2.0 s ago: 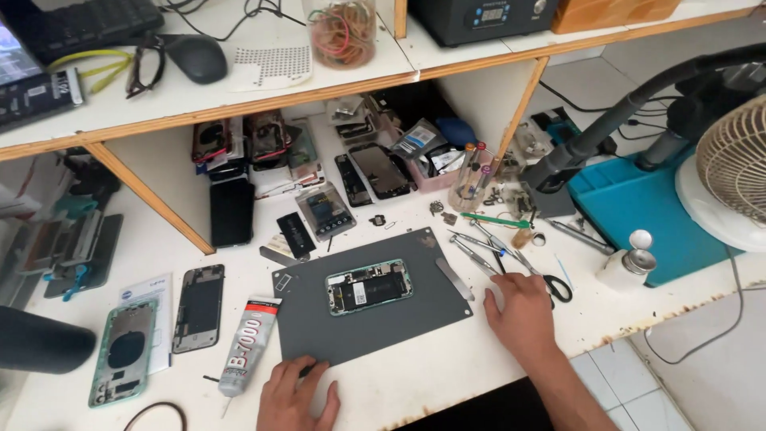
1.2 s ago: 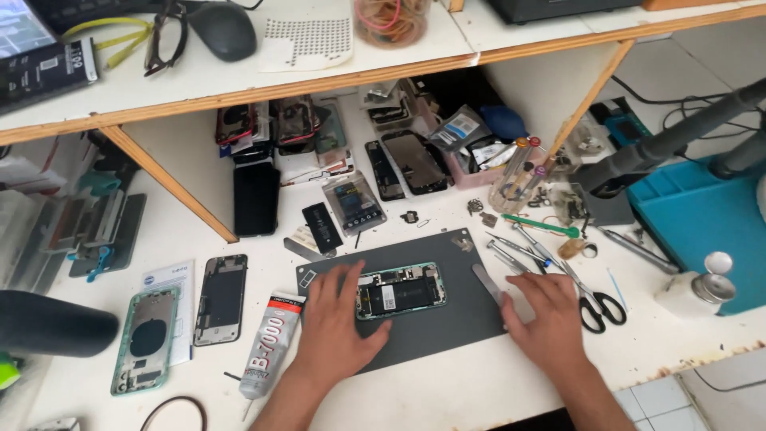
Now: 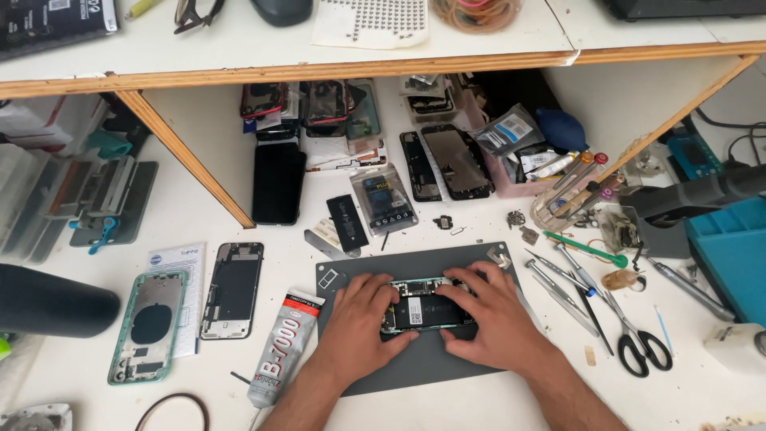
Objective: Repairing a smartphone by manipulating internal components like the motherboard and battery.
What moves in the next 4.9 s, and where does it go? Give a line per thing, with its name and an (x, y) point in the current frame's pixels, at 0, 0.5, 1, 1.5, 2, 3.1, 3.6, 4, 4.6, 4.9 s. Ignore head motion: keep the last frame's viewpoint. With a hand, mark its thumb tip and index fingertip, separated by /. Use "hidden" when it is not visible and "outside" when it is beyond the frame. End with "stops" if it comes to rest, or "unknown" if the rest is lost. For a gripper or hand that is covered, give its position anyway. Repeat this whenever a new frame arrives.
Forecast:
open mint-green smartphone with battery: (430, 305) (429, 305) (425, 309) (403, 282) (403, 291) (397, 294) (398, 290) (407, 294) (403, 293) (401, 289)
left hand: (413, 335)/(394, 306) (414, 336)/(390, 310) (411, 336)/(400, 282) (395, 291)/(400, 280) (404, 301)/(405, 286) (402, 297)/(399, 276) (395, 294)/(392, 265) (395, 291)/(403, 273) stops
right hand: (445, 332)/(439, 291) (445, 333)/(445, 284) (442, 342)/(439, 272) (413, 314)/(424, 265) (428, 299)/(418, 285) (419, 309)/(409, 285) (427, 305)/(430, 255) (424, 308)/(406, 258) (433, 311)/(406, 260) (426, 294)/(432, 237)

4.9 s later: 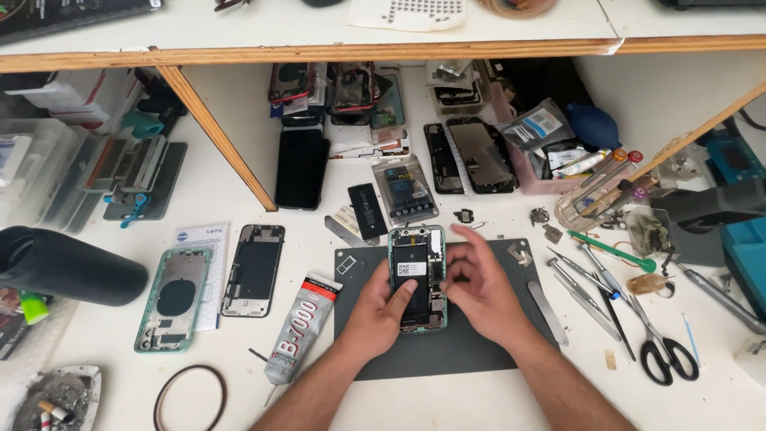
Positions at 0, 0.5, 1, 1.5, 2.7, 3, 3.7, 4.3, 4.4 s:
left hand: (414, 281)/(419, 259) (414, 280)/(419, 259) (415, 283)/(421, 261) (405, 273)/(423, 257) (410, 268)/(423, 247) (408, 271)/(421, 248) (404, 271)/(416, 248) stops
right hand: (443, 286)/(452, 229) (435, 288)/(428, 255) (431, 290)/(426, 260) (452, 281)/(453, 230) (437, 291)/(430, 248) (443, 291)/(431, 249) (442, 290)/(452, 226) (432, 291)/(427, 254) (431, 291)/(425, 254)

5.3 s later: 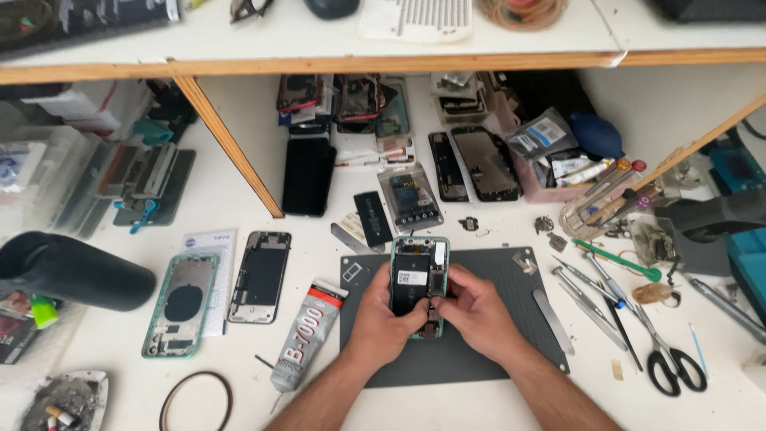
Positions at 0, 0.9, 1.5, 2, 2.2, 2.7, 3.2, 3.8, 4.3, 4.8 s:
left hand: (426, 301)/(416, 262) (425, 302)/(419, 261) (424, 294)/(423, 257) (413, 289)/(408, 246) (410, 291)/(403, 240) (413, 293)/(397, 239) (424, 301)/(400, 239) (428, 311)/(394, 241) (414, 294)/(406, 243) (408, 277)/(417, 246)
right hand: (433, 298)/(422, 268) (433, 297)/(421, 267) (436, 297)/(424, 266) (449, 315)/(444, 284) (444, 312)/(436, 293) (444, 311)/(432, 295) (436, 311)/(425, 293) (438, 298)/(443, 252) (447, 291)/(462, 235) (449, 297)/(438, 252)

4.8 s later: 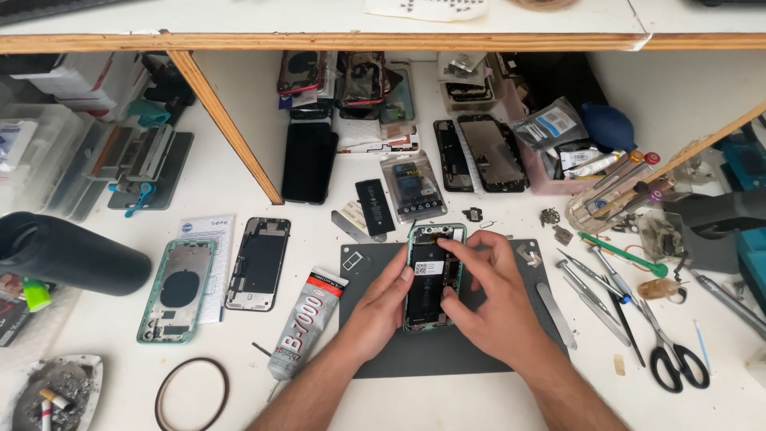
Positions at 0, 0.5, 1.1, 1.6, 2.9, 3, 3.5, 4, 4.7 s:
left hand: (410, 270)/(419, 238) (409, 267)/(420, 237) (418, 281)/(419, 235) (415, 297)/(423, 242) (414, 293)/(408, 236) (416, 292)/(409, 235) (419, 294)/(411, 237) (426, 293)/(408, 241) (425, 298)/(404, 242)
right hand: (451, 291)/(442, 244) (444, 286)/(439, 251) (442, 283)/(446, 249) (447, 277)/(443, 247) (435, 288)/(432, 250) (434, 288)/(433, 250) (435, 290)/(433, 249) (436, 293)/(432, 262) (434, 293)/(428, 266)

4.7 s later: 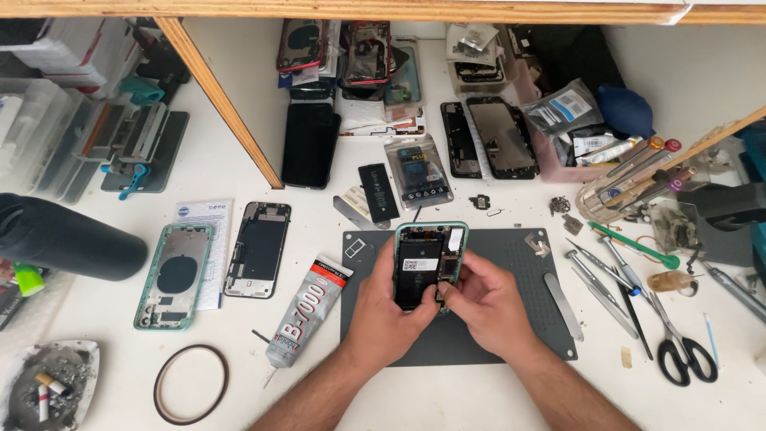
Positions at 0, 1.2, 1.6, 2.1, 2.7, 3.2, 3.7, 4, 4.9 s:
open mint-green smartphone with battery: (429, 269) (422, 269) (424, 266) (429, 259) (429, 258) (428, 251) (427, 250) (428, 249) (432, 259)
left hand: (430, 289)/(410, 231) (435, 274)/(409, 227) (432, 272)/(401, 220) (416, 257)/(398, 212) (420, 265)/(397, 215) (405, 243)/(433, 233) (399, 240)/(444, 246) (401, 239)/(434, 234) (412, 236)/(432, 236)
right hand: (440, 284)/(434, 256) (444, 282)/(438, 238) (442, 280)/(438, 236) (450, 274)/(451, 227) (451, 276)/(454, 228) (447, 270)/(454, 224) (452, 271)/(460, 224) (445, 276)/(451, 220) (447, 279)/(437, 225)

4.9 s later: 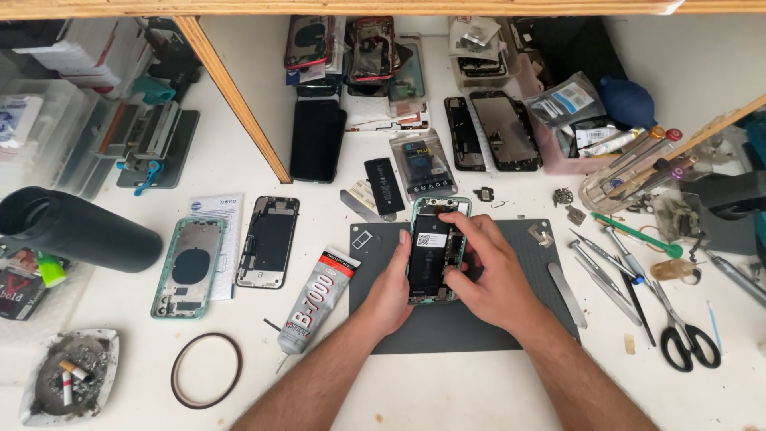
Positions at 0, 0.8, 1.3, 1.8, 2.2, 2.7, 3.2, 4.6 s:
left hand: (418, 227)/(437, 228) (449, 268)/(450, 249) (445, 266)/(447, 248) (447, 273)/(450, 255) (440, 256)/(446, 240) (429, 236)/(440, 240) (424, 239)/(448, 240) (441, 257)/(447, 239)
right hand: (452, 269)/(442, 217) (464, 270)/(443, 219) (464, 268)/(444, 216) (458, 268)/(450, 218) (456, 265)/(449, 214) (468, 269)/(446, 219) (457, 268)/(447, 220) (462, 273)/(448, 224)

